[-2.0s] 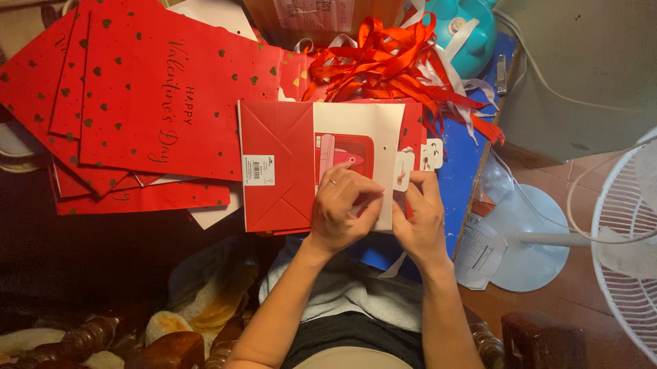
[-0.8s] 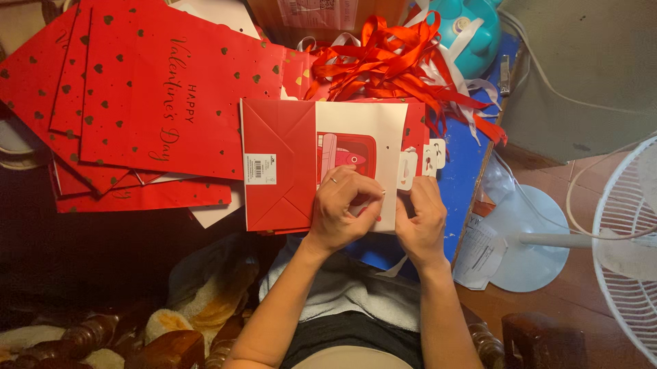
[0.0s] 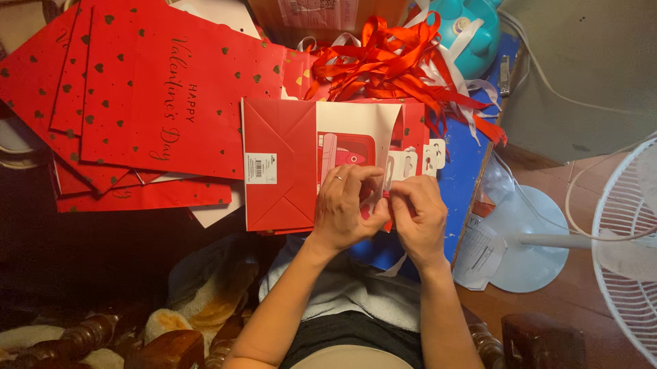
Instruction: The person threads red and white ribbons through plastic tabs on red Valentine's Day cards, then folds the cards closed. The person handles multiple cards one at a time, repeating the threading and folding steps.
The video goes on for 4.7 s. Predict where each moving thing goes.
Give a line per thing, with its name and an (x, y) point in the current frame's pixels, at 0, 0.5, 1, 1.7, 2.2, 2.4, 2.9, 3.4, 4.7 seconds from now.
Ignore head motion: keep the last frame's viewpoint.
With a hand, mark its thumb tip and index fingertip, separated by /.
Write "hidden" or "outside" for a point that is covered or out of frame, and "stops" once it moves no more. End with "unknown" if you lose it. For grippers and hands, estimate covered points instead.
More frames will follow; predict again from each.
red and white gift bag with fish picture: (322, 166) (314, 161) (305, 162) (309, 162) (315, 180) (327, 176) (157, 111) (145, 103) (145, 103)
red Valentine's gift bag with gold hearts: hidden (369, 180) (369, 180) (369, 180) (369, 180) (369, 180) (369, 180) (321, 182) (300, 200)
white ribbon: (395, 268) (439, 203) (365, 64) (364, 71) stops
white ribbon: hidden hidden hidden hidden hidden hidden (394, 176) (394, 176) (361, 198)
left hand: (382, 199)/(377, 171) (369, 195)/(371, 173) (366, 196)/(363, 170) (370, 196)/(368, 173) (382, 238)/(381, 229) (408, 306)/(418, 307) (360, 290)/(363, 293) (373, 198)/(376, 183) (358, 186)/(352, 183)
right hand: (395, 193)/(394, 188) (476, 96)/(472, 94) (345, 63)/(335, 47) (401, 133)/(410, 105) (396, 205)/(395, 185) (418, 211)/(417, 189) (299, 171)/(306, 125) (396, 180)/(413, 150) (369, 185)/(373, 161)

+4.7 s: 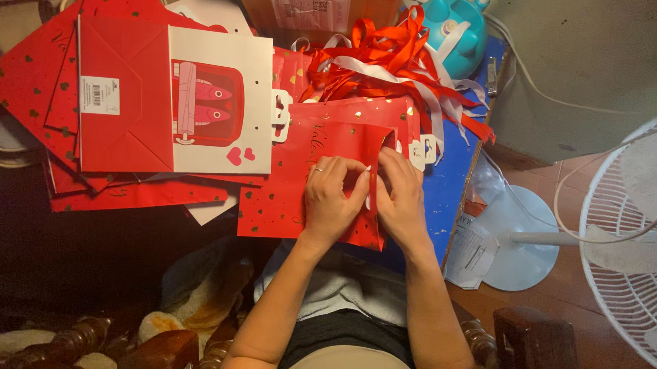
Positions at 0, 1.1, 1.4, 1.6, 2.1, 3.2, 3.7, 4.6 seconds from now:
white ribbon: (369, 187) (365, 201) (364, 201) (360, 197) (372, 194) (361, 176) (366, 175) (363, 206)
left hand: (366, 175)/(360, 173) (366, 187)/(359, 186) (364, 188)/(358, 184) (359, 182)/(354, 180) (374, 185)/(366, 179) (369, 170)/(366, 168) (377, 175)/(374, 164) (374, 173)/(377, 160)
right hand: (375, 176)/(378, 153) (385, 201)/(396, 211) (401, 209)/(396, 224) (417, 198)/(418, 194) (385, 190)/(387, 182) (387, 176)/(391, 173) stops

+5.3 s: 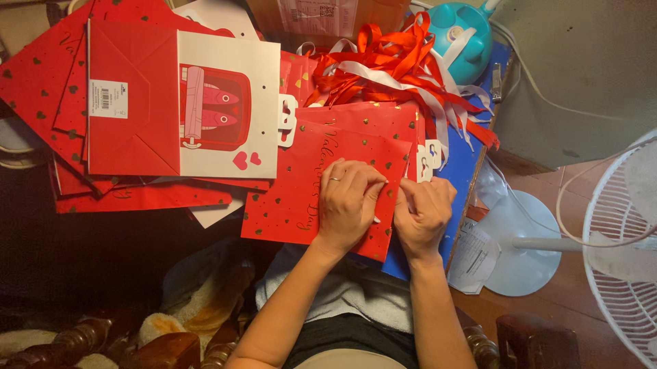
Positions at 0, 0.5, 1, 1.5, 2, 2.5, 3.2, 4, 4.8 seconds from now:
white ribbon: (375, 217) (366, 177) (362, 178) (385, 182) (374, 187) (376, 195) (375, 194) (376, 196) (348, 187)
left hand: (381, 182)/(378, 178) (372, 177)/(366, 163) (373, 174)/(367, 170) (386, 184)/(386, 164) (387, 187)/(379, 175) (384, 193)/(384, 179) (385, 192)/(382, 176) (378, 191)/(381, 178) (375, 201)/(377, 186)

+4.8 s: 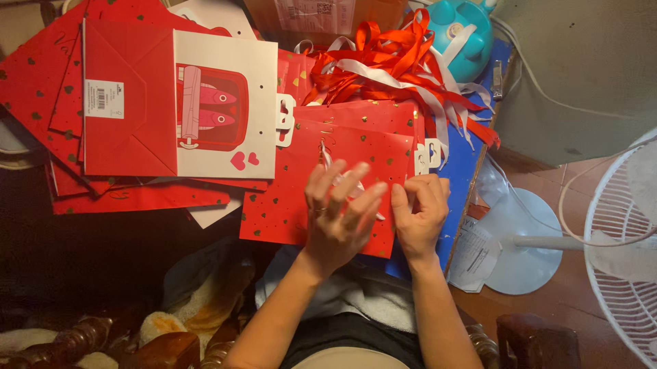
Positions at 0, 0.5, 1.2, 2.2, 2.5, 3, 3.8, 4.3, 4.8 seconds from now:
red Valentine's gift bag with gold hearts: (325, 187) (340, 183) (345, 187) stops
white ribbon: (349, 186) (346, 167) (378, 220) (380, 224) (380, 226) (408, 209) (408, 222) (413, 224) (413, 224)
left hand: (376, 200)/(378, 185) (391, 207)/(381, 204) (400, 224)/(384, 215) stops
right hand: (394, 185)/(401, 190) (414, 197)/(405, 180) (401, 222)/(399, 212) (418, 207)/(421, 207) (398, 219)/(406, 211) (412, 219)/(421, 204) (400, 223)/(405, 216) stops

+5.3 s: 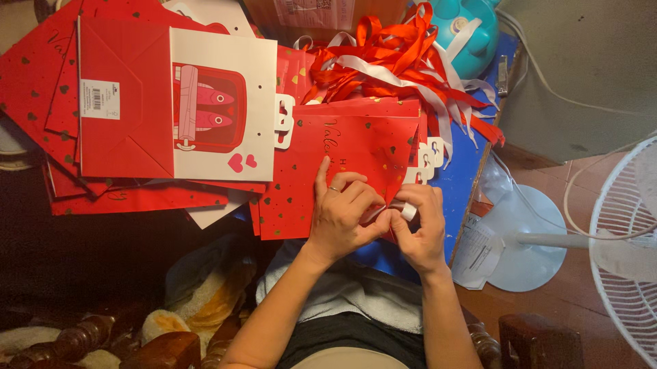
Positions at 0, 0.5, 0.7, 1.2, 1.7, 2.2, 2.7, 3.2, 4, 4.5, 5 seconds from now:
white ribbon: (408, 211) (419, 207) (407, 211) (417, 208) (408, 215) (416, 218) (413, 219) (412, 221) (417, 221) (456, 217) (388, 67)
left hand: (389, 215)/(378, 206) (388, 213)/(377, 205) (389, 214)/(377, 205) (388, 214)/(376, 205) (382, 216)/(378, 206) (379, 210)/(382, 203) (379, 208)/(383, 200) (378, 210)/(382, 205) (385, 214)/(384, 207) (388, 211)/(385, 204) (387, 229)/(389, 201)
right hand: (389, 211)/(399, 199) (398, 206)/(410, 194) (389, 210)/(395, 201) (397, 208)/(405, 195) (397, 209)/(402, 204) (402, 208)/(405, 201) (398, 207)/(400, 202) (396, 204)/(397, 203) (403, 204)/(400, 200) (445, 193)/(444, 187) (407, 72)/(432, 24)

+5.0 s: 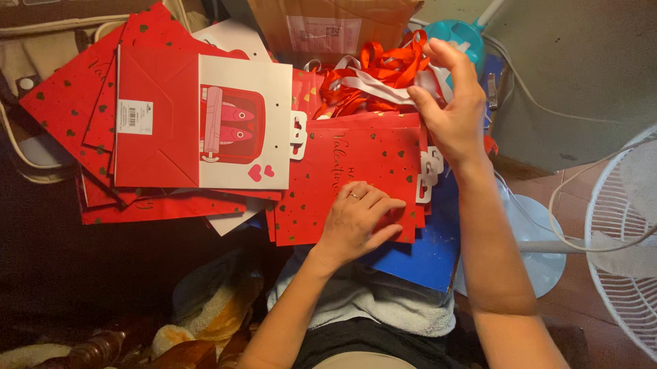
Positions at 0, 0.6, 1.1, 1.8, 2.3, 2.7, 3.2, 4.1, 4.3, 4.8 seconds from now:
red Valentine's gift bag with gold hearts: (347, 186) (365, 202) (387, 170) (346, 202) (346, 203) (343, 205) (333, 201) (340, 202) stops
white ribbon: hidden hidden (463, 185) (402, 207) (399, 210) (400, 201) (404, 202) (410, 203) (415, 195) (464, 204)
left hand: (398, 231)/(400, 204) (415, 253)/(423, 237) (451, 280)/(470, 277) (408, 192)/(397, 187) (398, 189)/(392, 187) (396, 199)/(388, 198) (389, 201)/(383, 196) (376, 199)/(373, 195) (381, 201)/(378, 197) (395, 194)/(391, 187)
right hand: (413, 87)/(435, 47) (454, 192)/(468, 160) (453, 199)/(454, 193) (426, 193)/(416, 175) (406, 192)/(404, 175) (401, 203)/(407, 197) (405, 203)/(392, 200) (439, 225)/(443, 204) (431, 204)/(431, 186) (405, 202)/(409, 189)

